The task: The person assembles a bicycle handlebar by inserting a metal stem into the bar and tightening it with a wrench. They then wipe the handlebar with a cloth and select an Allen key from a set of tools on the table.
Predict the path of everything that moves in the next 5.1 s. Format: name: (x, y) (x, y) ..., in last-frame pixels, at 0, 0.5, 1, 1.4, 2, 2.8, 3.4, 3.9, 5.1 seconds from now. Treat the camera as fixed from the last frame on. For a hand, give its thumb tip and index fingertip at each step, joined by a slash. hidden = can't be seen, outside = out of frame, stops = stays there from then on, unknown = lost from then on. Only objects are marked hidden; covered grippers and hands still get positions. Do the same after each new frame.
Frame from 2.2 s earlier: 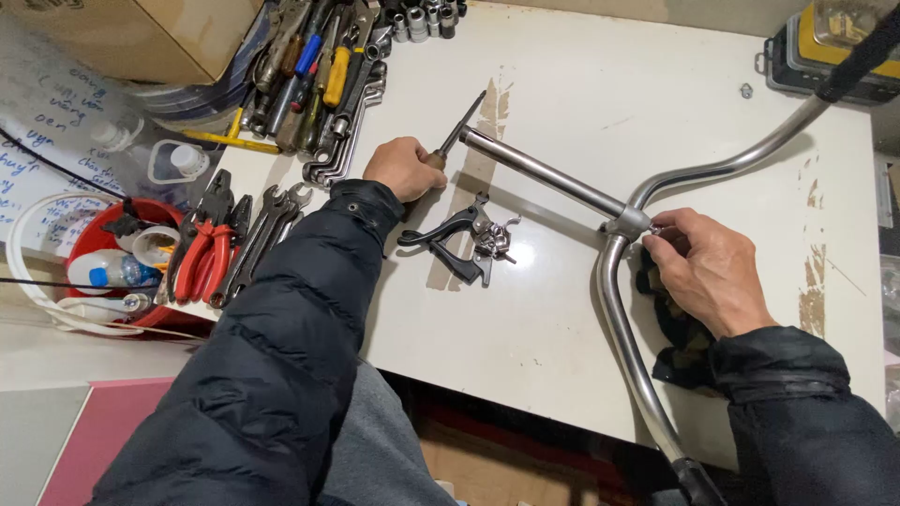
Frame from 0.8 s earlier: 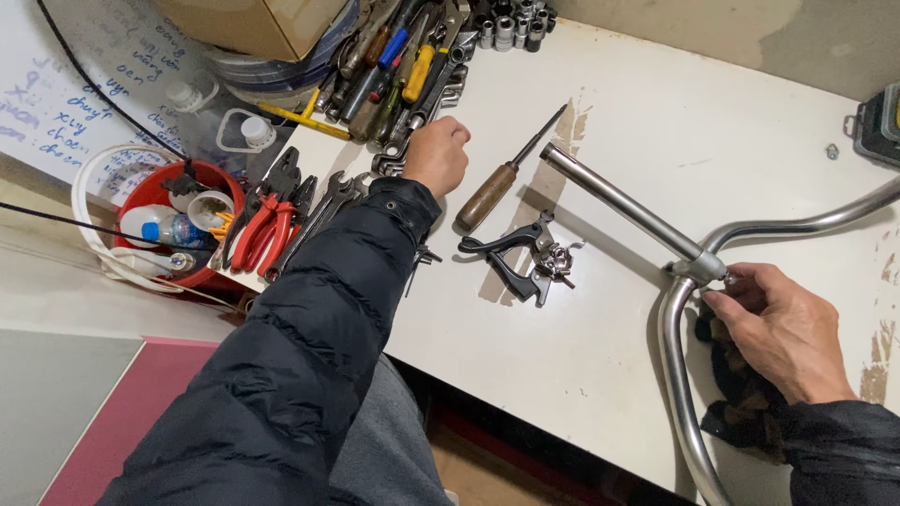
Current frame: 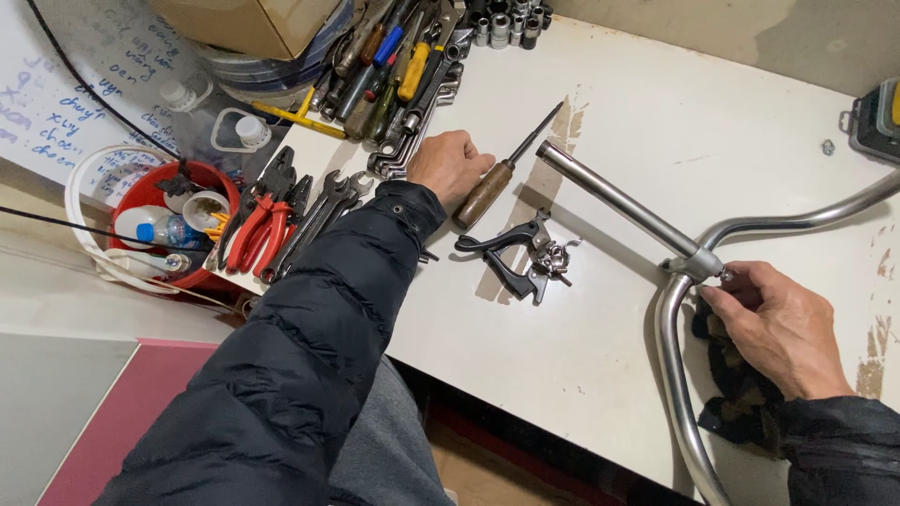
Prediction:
wooden-handled screwdriver: (508, 164) (510, 168) (513, 170) (510, 171) (562, 152) stops
left hand: (490, 160)/(471, 167) (506, 178)/(477, 178) (511, 183)/(483, 183) (508, 183)/(479, 183) (580, 157)/(572, 179) (564, 144)/(560, 141) (551, 142)/(546, 146) stops
right hand: (709, 293)/(720, 274) (721, 287)/(719, 271) (712, 287)/(713, 269) (720, 282)/(715, 272) (722, 282)/(723, 268) (733, 286)/(729, 273) (736, 290)/(741, 272) (738, 285)/(726, 279) (730, 288)/(745, 282)

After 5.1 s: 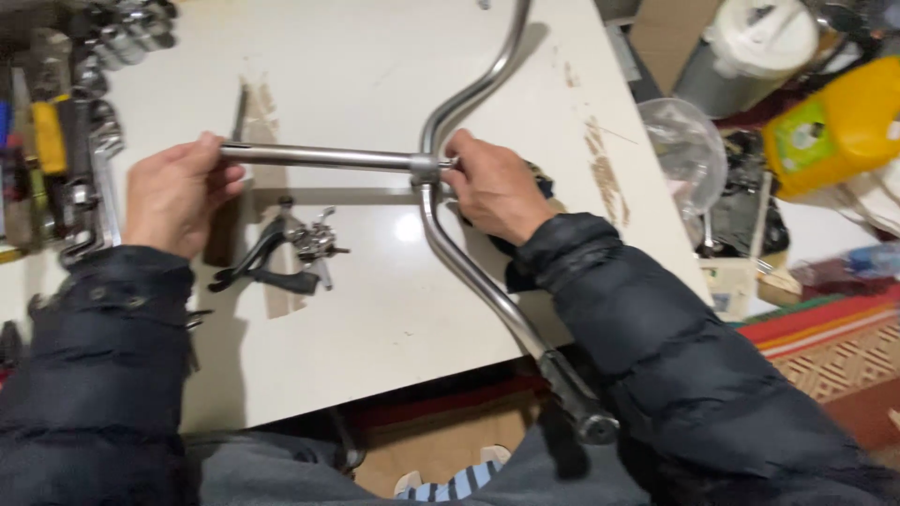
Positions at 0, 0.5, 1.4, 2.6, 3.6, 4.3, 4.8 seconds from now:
chrome bicycle handlebar with stem: (425, 167) (426, 169) (422, 167) (408, 175) (437, 166) (427, 169) (421, 173)
wooden-handled screwdriver: (236, 141) (236, 141) (236, 141) (141, 103) (480, 156) (479, 214) (516, 173)
long steel stem bolt: (449, 163) (448, 164) (444, 162) (427, 170) (457, 163) (448, 163) (442, 165)
small dark cone nut: hidden hidden (215, 153) (194, 161) hidden hidden hidden
left hand: (216, 134)/(220, 147) (213, 134)/(225, 145) (197, 144)/(208, 148) (165, 135)/(156, 120) (288, 136)/(261, 131) (302, 180)/(273, 193) (298, 184)/(279, 197)
right hand: (445, 172)/(452, 160) (446, 178)/(446, 159) (444, 183)/(445, 155) (427, 153)/(428, 122) (495, 172)/(491, 159) (479, 202)/(484, 194) (535, 157)/(524, 163)

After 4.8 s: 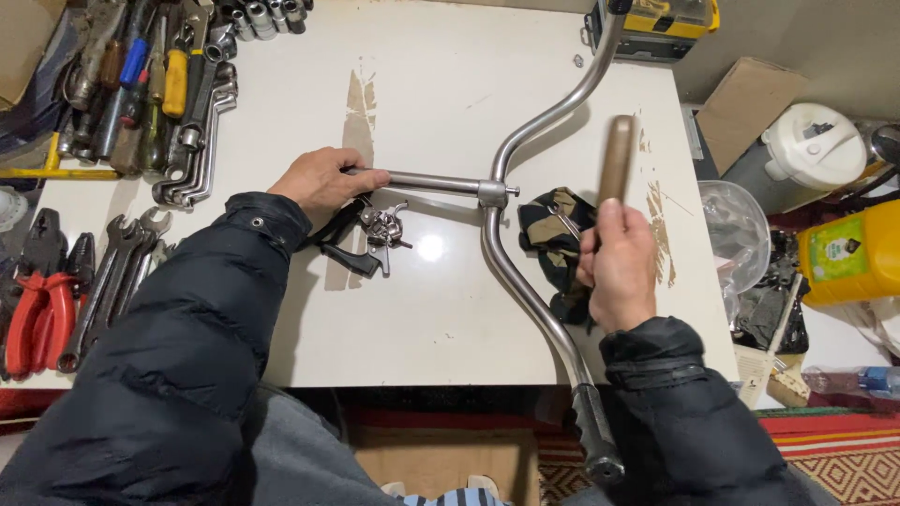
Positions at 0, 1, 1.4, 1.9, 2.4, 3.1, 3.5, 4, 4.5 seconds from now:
wooden-handled screwdriver: (612, 208) (605, 200) (596, 203) (603, 201) (580, 155) stops
left hand: (391, 175)/(365, 183) (392, 167)/(364, 172) (362, 150)/(346, 153) (326, 143)/(336, 147) (322, 145)/(332, 146) (322, 151)/(330, 148) (322, 149)/(330, 149) stops
right hand: (616, 202)/(599, 205) (596, 206)/(616, 188) (595, 211)/(610, 195) (591, 208)/(618, 196) (586, 162)/(582, 175) (525, 167)/(515, 191) (518, 176)/(517, 178) (517, 180)/(521, 180) (516, 185)/(518, 180)

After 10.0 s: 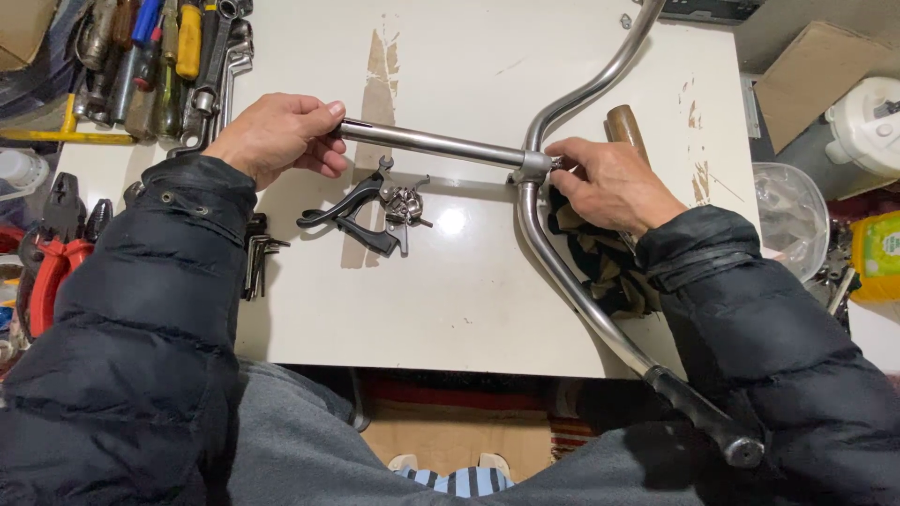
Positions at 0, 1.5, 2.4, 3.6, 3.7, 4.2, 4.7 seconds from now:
long steel stem bolt: (557, 163) (558, 164) (558, 165) (565, 165) (567, 166) (583, 167) (569, 168)
right hand: (558, 176)/(552, 158) (558, 178)/(556, 161) (562, 180)/(561, 161) (574, 177)/(577, 168) (583, 178)/(584, 168) (636, 183)/(635, 177) (603, 176)/(594, 172)

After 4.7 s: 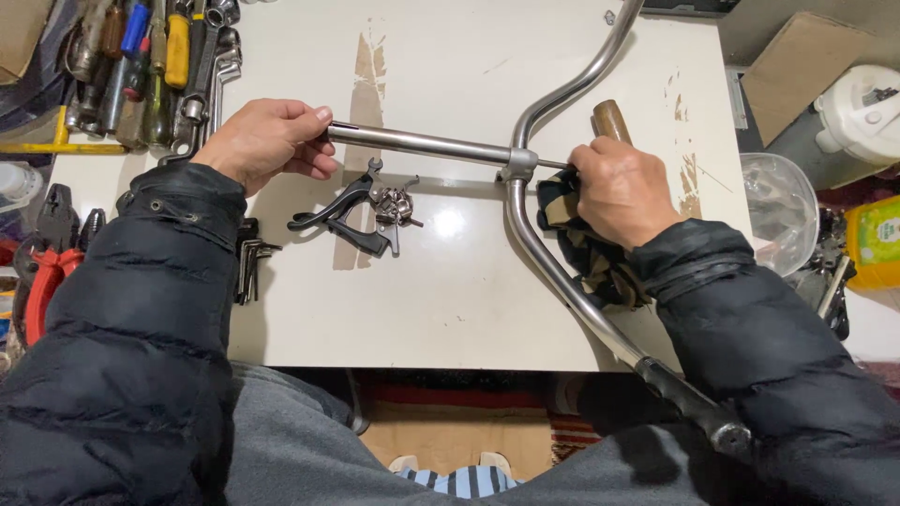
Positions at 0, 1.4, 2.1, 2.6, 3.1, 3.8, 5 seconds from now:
long steel stem bolt: (555, 164) (644, 128) (493, 280) (466, 275) (472, 241) (493, 248) (461, 206)
small dark cone nut: (325, 132) hidden hidden hidden hidden hidden (446, 237)
left hand: (330, 111)/(330, 134) (303, 130)/(301, 142) (375, 234)/(382, 234) (436, 265)/(421, 282) (444, 240)/(418, 239) (526, 284)/(505, 256) (495, 304)/(484, 277)
right hand: (590, 171)/(580, 168) (683, 222)/(684, 221) (568, 403)/(573, 376) (487, 377)/(494, 370) (466, 335)/(477, 306) (695, 194)/(718, 183) (601, 229)/(602, 211)

